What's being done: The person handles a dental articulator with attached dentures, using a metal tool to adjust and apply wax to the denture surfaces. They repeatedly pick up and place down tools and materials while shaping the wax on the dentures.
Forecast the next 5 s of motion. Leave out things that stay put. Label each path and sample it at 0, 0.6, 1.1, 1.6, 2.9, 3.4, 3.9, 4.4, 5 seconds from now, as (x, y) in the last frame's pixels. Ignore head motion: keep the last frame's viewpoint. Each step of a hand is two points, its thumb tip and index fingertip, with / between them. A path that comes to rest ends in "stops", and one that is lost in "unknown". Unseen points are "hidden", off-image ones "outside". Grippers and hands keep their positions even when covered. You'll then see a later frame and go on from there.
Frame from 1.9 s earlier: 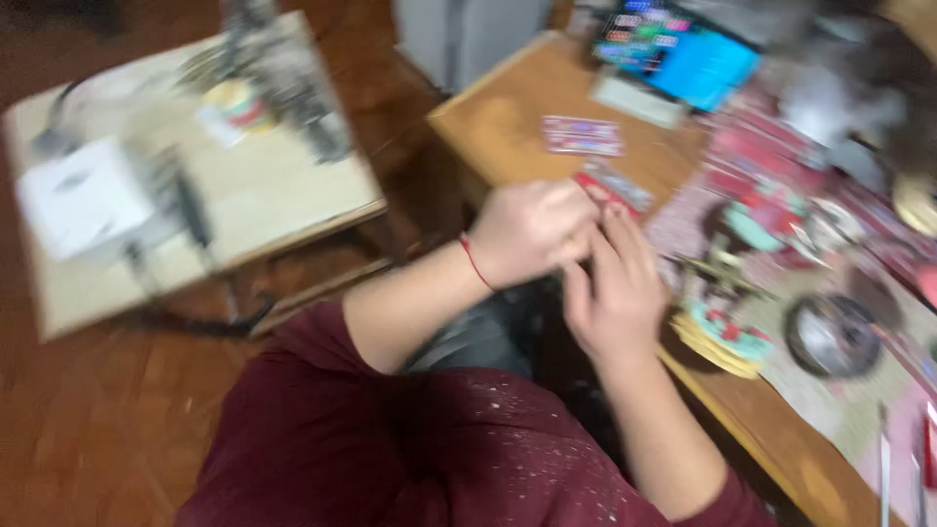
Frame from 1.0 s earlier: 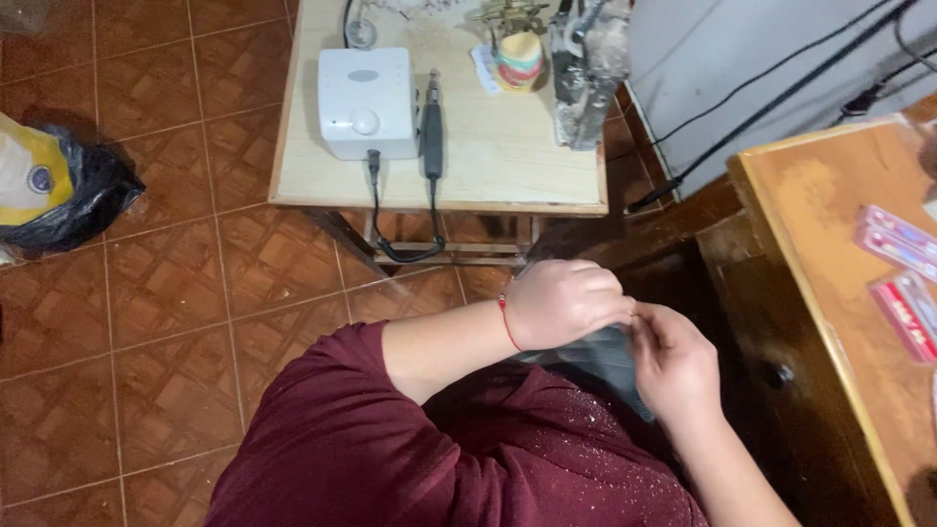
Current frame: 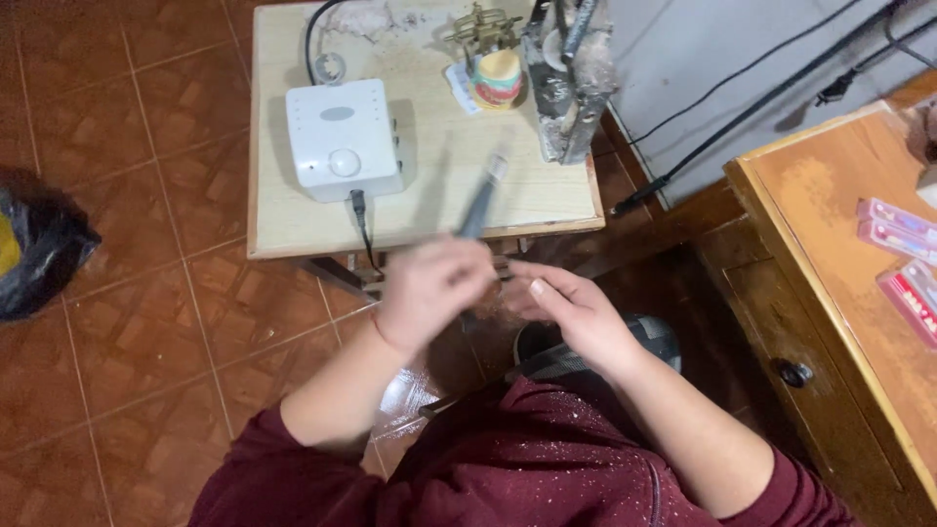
dark rotary handpiece with pink bit: (477, 209) (611, 391) (667, 309) (635, 311) (587, 326) (581, 319) stops
left hand: (488, 267)/(484, 266) (440, 232)/(437, 227) (407, 181)/(407, 178) (437, 189)/(442, 185) (603, 318)/(603, 307) (595, 317)/(595, 309) (590, 313)/(588, 304) (586, 306)/(582, 300) (583, 307)/(579, 304)
right hand: (534, 287)/(512, 270) (607, 417)/(571, 385) (667, 301)/(634, 305) (640, 304)/(634, 262) (580, 327)/(597, 328) (577, 320)/(601, 331) (577, 317)/(605, 324) stops

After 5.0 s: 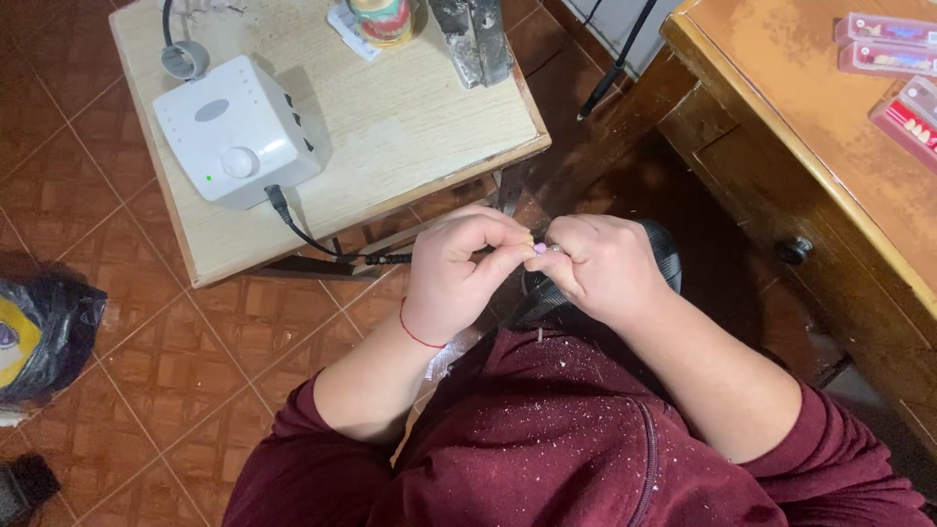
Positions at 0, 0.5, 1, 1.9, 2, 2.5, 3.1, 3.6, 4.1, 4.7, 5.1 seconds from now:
left hand: (528, 247)/(523, 245) (529, 250)/(523, 245) (532, 253)/(524, 243) (531, 265)/(527, 259) (530, 265)/(526, 258) (529, 262)/(522, 256) stops
right hand: (523, 260)/(561, 252) (527, 255)/(539, 264) (530, 255)/(548, 262) (527, 275)/(565, 265) (526, 275)/(565, 267) (526, 272)/(567, 264) (526, 270)/(562, 259) (522, 271)/(548, 271) (525, 267)/(556, 267) (527, 264)/(558, 261) (530, 264)/(566, 260)

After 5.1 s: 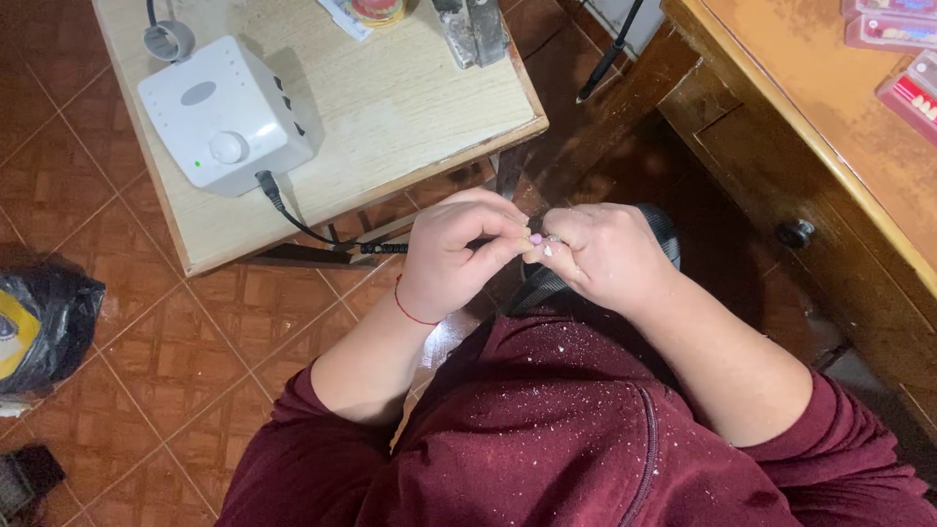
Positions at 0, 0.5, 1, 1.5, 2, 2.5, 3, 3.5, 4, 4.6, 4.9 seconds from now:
dark rotary handpiece with pink bit: (546, 240) (546, 247) (548, 248) (543, 248) (545, 242) (605, 241) (616, 232) (616, 244) stops
small artificial tooth: (529, 239) (527, 253) (527, 253) (527, 251) (529, 245) (540, 245) (561, 253) (571, 278) (575, 271) (560, 253) (561, 256)
left hand: (527, 242)/(518, 234) (529, 255)/(520, 249) (527, 255)/(520, 251) (533, 259)/(523, 250) (531, 248)/(521, 247) (535, 248)/(534, 249) (552, 266)/(555, 260) (562, 285)/(570, 270) (580, 283)/(582, 264) (559, 266)/(558, 241) (554, 262)/(560, 244)
right hand: (528, 251)/(564, 246) (530, 261)/(557, 256) (532, 256)/(566, 253) (522, 260)/(553, 260) (525, 258)/(561, 254) (552, 247)/(547, 235) (570, 255)/(569, 247) (579, 281)/(572, 269) (580, 274)/(576, 259) (571, 256)/(563, 247) (568, 258)/(567, 252)

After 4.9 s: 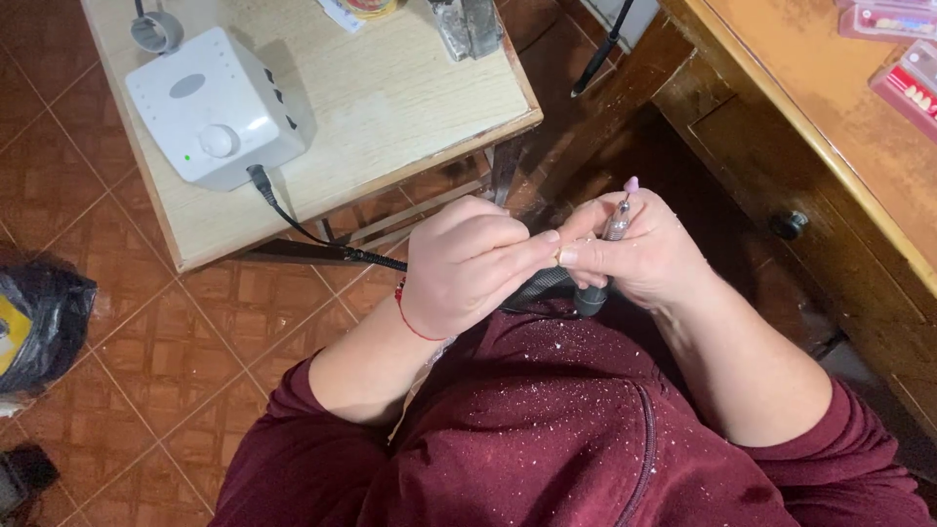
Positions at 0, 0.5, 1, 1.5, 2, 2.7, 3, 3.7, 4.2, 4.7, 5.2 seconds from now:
dark rotary handpiece with pink bit: (611, 237) (585, 259) (591, 266) (590, 266) (593, 268) (595, 263) (595, 260) (598, 258) (598, 257) (611, 251) (605, 246)
small artificial tooth: (558, 253) (565, 266) (577, 271) (577, 269) (580, 267) (580, 262) (580, 263) (584, 264) (585, 261) (578, 256) (573, 242)
left hand: (551, 259)/(557, 241) (566, 273)/(564, 251) (575, 279)/(577, 258) (577, 277)/(575, 258) (576, 275)/(572, 258) (575, 273)/(572, 255) (576, 273)/(573, 254) (579, 275)/(577, 257) (577, 269)/(579, 255) (570, 267)/(570, 246) (559, 244)/(575, 228)
right hand: (565, 255)/(564, 249) (550, 276)/(567, 265) (558, 282)/(574, 265) (569, 294)/(563, 266) (563, 281)/(569, 267) (560, 277)/(580, 262) (555, 270)/(580, 261) (557, 276)/(582, 262) (560, 271)/(585, 262) (573, 246)/(588, 254) (556, 247)/(553, 249)

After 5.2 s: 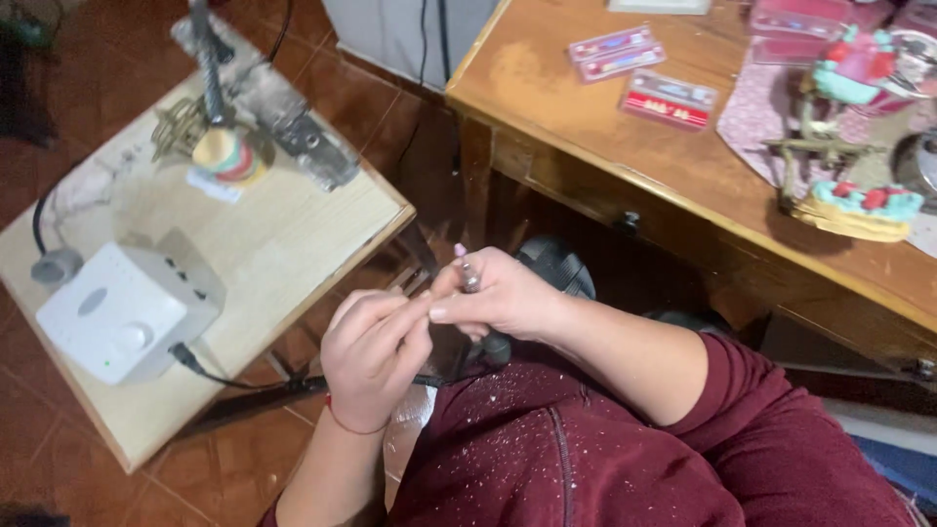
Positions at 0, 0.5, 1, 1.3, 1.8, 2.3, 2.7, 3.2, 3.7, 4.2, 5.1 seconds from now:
dark rotary handpiece with pink bit: (476, 293) (476, 272) (485, 297) (464, 317) (463, 329) (466, 325) (467, 323) (467, 321) (467, 318) (469, 316) (481, 289)
small artificial tooth: (436, 304) (435, 294) (411, 310) (435, 331) (446, 339) (448, 336) (449, 332) (450, 332) (450, 327) (450, 327) (443, 308)
left hand: (425, 310)/(425, 295) (437, 303)/(423, 284) (415, 305)/(401, 297) (444, 333)/(426, 318) (454, 350)/(442, 335) (454, 347)/(445, 334) (454, 345)/(444, 332) (453, 344)/(447, 328) (453, 339)/(447, 321) (452, 338)/(444, 326) (438, 322)/(423, 308)
right hand: (435, 309)/(435, 312) (436, 295)/(446, 309) (450, 301)/(438, 308) (448, 332)/(467, 315) (448, 342)/(455, 330) (452, 340)/(438, 325) (451, 343)/(448, 327) (453, 344)/(457, 324) (454, 346)/(459, 322) (448, 338)/(476, 314) (459, 301)/(462, 303)

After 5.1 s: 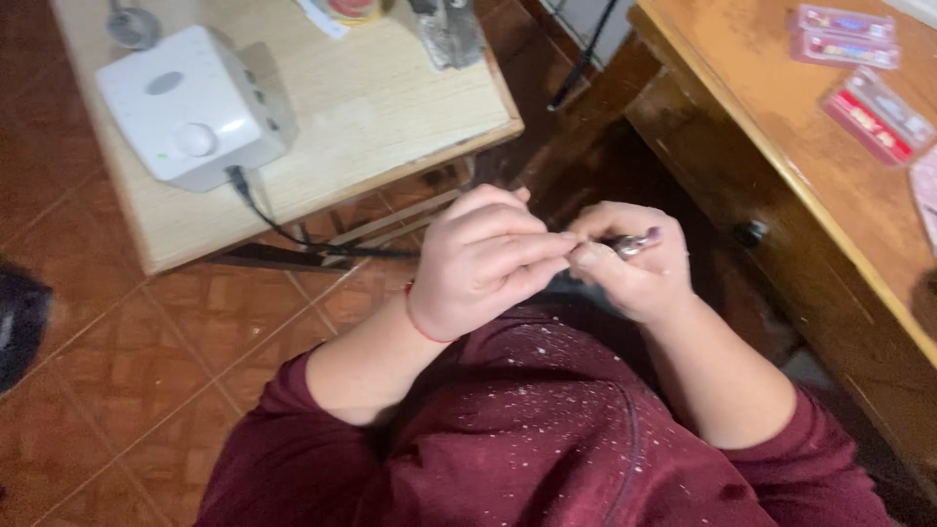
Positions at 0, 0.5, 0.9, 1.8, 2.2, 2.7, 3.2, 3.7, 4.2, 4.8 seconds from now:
dark rotary handpiece with pink bit: (622, 249) (599, 213) (594, 192) (500, 156) (300, 111) (298, 78) (298, 78) (298, 78) (298, 78) hidden
left hand: (567, 264)/(568, 244) (490, 230)/(479, 230) (301, 149)/(301, 155) (490, 228)/(492, 212) (344, 146)/(342, 146) (341, 117)/(337, 118) (584, 193)/(572, 210) (770, 135)/(744, 129) outside outside
right hand: (583, 251)/(577, 254) (559, 221)/(552, 222) (557, 197)/(569, 208) (534, 132)/(534, 87) (540, 148)/(538, 110) (551, 166)/(547, 165) (721, 296)/(731, 276) outside outside outside

